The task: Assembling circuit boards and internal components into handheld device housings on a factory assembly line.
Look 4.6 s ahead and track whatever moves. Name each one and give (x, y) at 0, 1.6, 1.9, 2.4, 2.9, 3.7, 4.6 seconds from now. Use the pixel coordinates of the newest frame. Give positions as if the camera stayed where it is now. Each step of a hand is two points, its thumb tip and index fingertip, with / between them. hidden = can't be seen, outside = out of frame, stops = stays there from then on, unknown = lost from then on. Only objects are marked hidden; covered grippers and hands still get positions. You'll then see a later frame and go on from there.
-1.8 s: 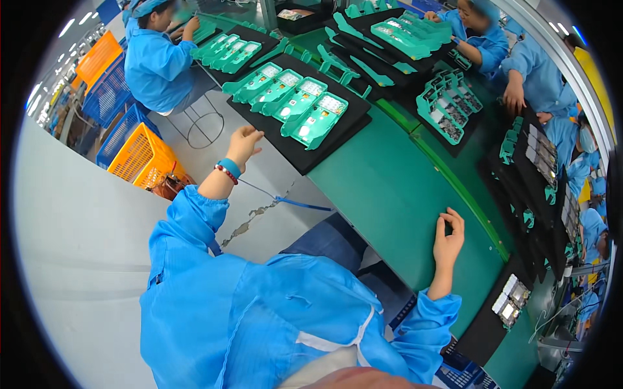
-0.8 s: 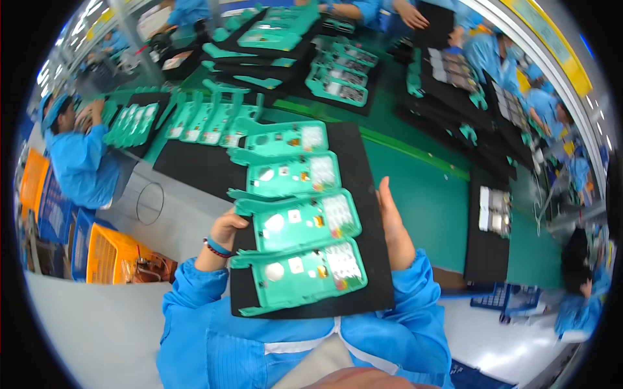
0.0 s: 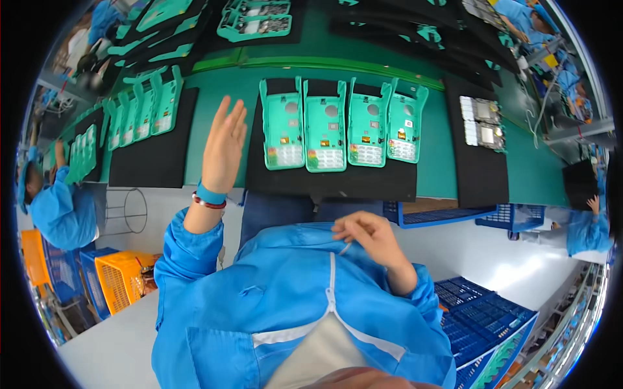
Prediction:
green device housing: (283, 128) (283, 128) (283, 128) (283, 128) (283, 128) (277, 148) (255, 153)
circuit board with green bracket: (484, 135) (322, 168) (311, 184) (319, 198) (327, 171) (264, 147) (236, 151)
left hand: (228, 120)/(230, 99) (336, 195)/(318, 145) (322, 214)/(318, 161) (318, 224)/(313, 161) (277, 182)/(274, 157) (265, 198)/(277, 181) (233, 204)/(233, 186)
right hand: (355, 222)/(347, 219) (327, 221)/(330, 203) (362, 190)/(358, 167) (366, 212)/(359, 202) (333, 178)/(347, 128) (263, 136)/(282, 110) (297, 151)/(307, 111)

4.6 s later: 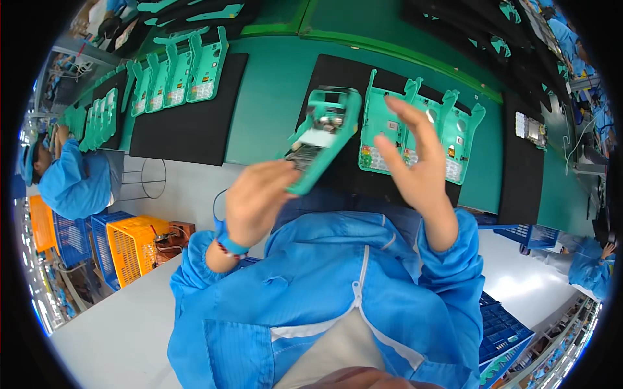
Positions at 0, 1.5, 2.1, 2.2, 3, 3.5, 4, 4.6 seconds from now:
green device housing: (323, 138) (382, 185) (339, 157) (335, 156) (313, 109) (327, 113) stops
circuit board with green bracket: (317, 138) hidden hidden hidden hidden (326, 117) stops
circuit board with green bracket: (531, 129) (531, 129) (531, 129) (529, 131) (513, 144) (394, 170) (381, 195) (392, 211)
left hand: (287, 190)/(292, 172) (305, 219)/(313, 205) (260, 170)/(296, 154) (256, 173)/(293, 154) (284, 169)/(282, 146) (376, 217)/(369, 149) (373, 219)/(371, 162) (367, 224)/(394, 191)
right hand: (374, 145)/(390, 103) (397, 169)/(424, 143) (525, 144)/(520, 142) (531, 140)/(525, 138) (517, 143)/(515, 147) (372, 191)/(384, 181) (428, 199)/(435, 178) (419, 222)/(423, 204)

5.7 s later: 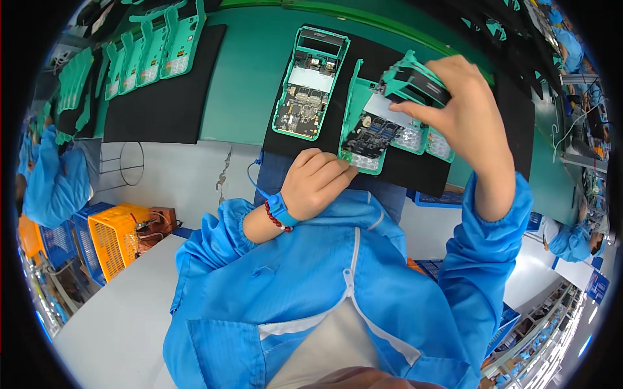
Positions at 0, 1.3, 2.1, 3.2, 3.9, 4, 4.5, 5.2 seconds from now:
green device housing: (364, 124) (360, 136) (354, 172) (367, 101) (360, 102) stops
circuit board with green bracket: (385, 117) (360, 121) hidden (366, 105) (360, 106) stops
black foam mat: (516, 131) (516, 131) (516, 131) (504, 151) (500, 173) (500, 173) (500, 173) (545, 225)
left hand: (342, 180)/(353, 170) (305, 186)/(315, 162) (273, 177)/(300, 179) (326, 153)/(342, 135) (320, 148)/(333, 129) (322, 147)/(335, 127) (316, 151)/(329, 134) (315, 150)/(327, 132)
right hand: (406, 107)/(422, 78) (407, 152)/(434, 117) (357, 201)/(393, 142) (513, 194)/(520, 202) (354, 274)/(352, 279) (355, 272)/(354, 276) (427, 231)/(416, 231) (519, 237)/(518, 229)

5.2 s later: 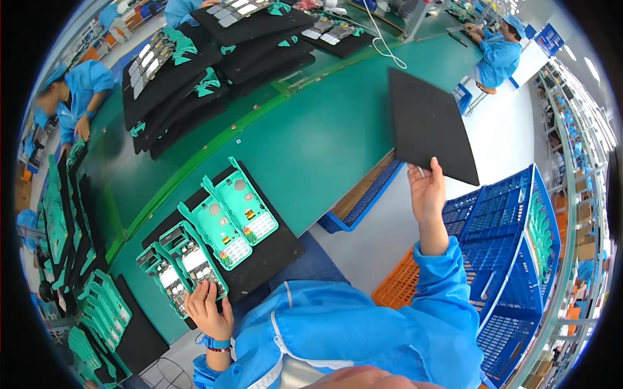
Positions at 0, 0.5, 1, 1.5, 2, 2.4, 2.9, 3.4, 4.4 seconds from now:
circuit board with green bracket: hidden (246, 13) (246, 13) (257, 10) (318, 41) (366, 80) (344, 97) stops
circuit board with green bracket: hidden (238, 6) (238, 6) (247, 5) (290, 27) (332, 57) (279, 88) stops
black foam mat: (430, 124) (402, 86) (402, 86) (402, 86) (402, 86) (402, 86) hidden hidden hidden
stack of black mats with circuit boards: (263, 39) (263, 39) (263, 39) (268, 31) (313, 67) (337, 103) (308, 119) stops
left hand: (221, 298)/(211, 286) (228, 298)/(218, 286) (237, 300)/(224, 288) (237, 297)/(224, 285) (231, 294)/(219, 282) (230, 294)/(219, 281) (234, 296)/(221, 283) outside/(299, 384) outside
right hand: (434, 157)/(428, 151) (313, 88)/(309, 86) (286, 67)/(286, 69) (281, 69)/(282, 72) (347, 117)/(340, 115) (375, 155)/(367, 151) (382, 192)/(377, 190) (411, 94)/(390, 89) (382, 85)/(372, 101)

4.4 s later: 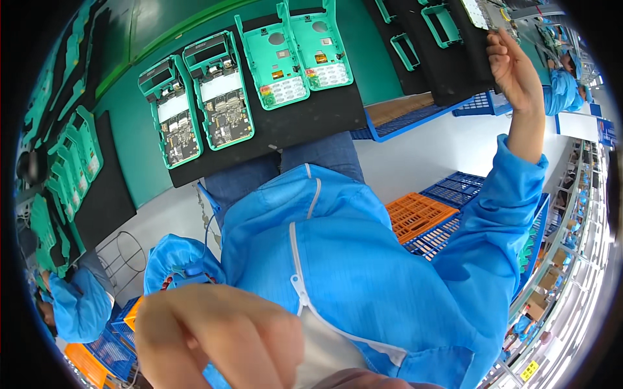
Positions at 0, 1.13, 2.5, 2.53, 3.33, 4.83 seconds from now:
green device housing: (274, 62) (274, 62) (274, 62) (274, 62) (274, 62) (277, 75)
circuit board with green bracket: (484, 14) (263, 119) (284, 161) (286, 161) (283, 162) (278, 79)
left hand: outside (287, 147)/(254, 85) (311, 198)/(277, 106) (312, 198)/(271, 103) (310, 200)/(298, 127) (288, 141)/(289, 109)
right hand: (503, 32)/(490, 35) (314, 165)/(311, 146) (333, 169)/(340, 150) (334, 171)/(342, 151) (349, 212)/(342, 101) (265, 45)/(272, 12)

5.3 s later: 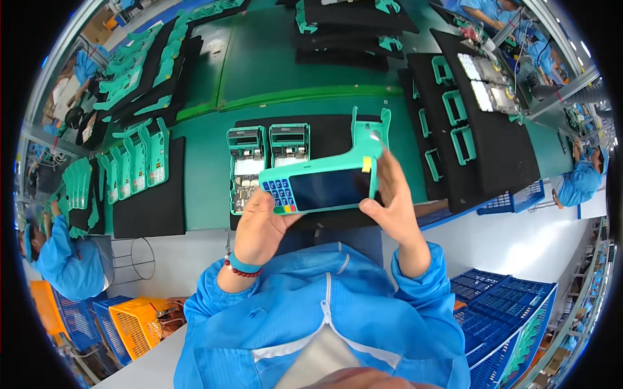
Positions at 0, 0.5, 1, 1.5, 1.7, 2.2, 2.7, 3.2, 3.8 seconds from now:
green device housing: (321, 183) (316, 214) (331, 161) (335, 158) stops
circuit board with green bracket: (494, 97) (494, 97) (494, 97) (491, 97) (485, 104) (328, 210) (325, 225) (351, 237) (410, 166)
left hand: (265, 199)/(283, 178) (256, 220)/(290, 209) (331, 211)/(341, 193) (342, 206)/(354, 188) (343, 207)/(347, 190) (340, 238)/(325, 188) (341, 257)/(319, 187) (329, 243)/(346, 222) (357, 212)/(364, 201)
right hand: (355, 202)/(379, 148) (319, 231)/(342, 190) (402, 201)/(410, 176) (507, 105)/(498, 103) (511, 111)/(506, 129) (355, 238)/(348, 230) (368, 241)/(368, 230) (376, 251)/(383, 235) (434, 173)/(453, 151)

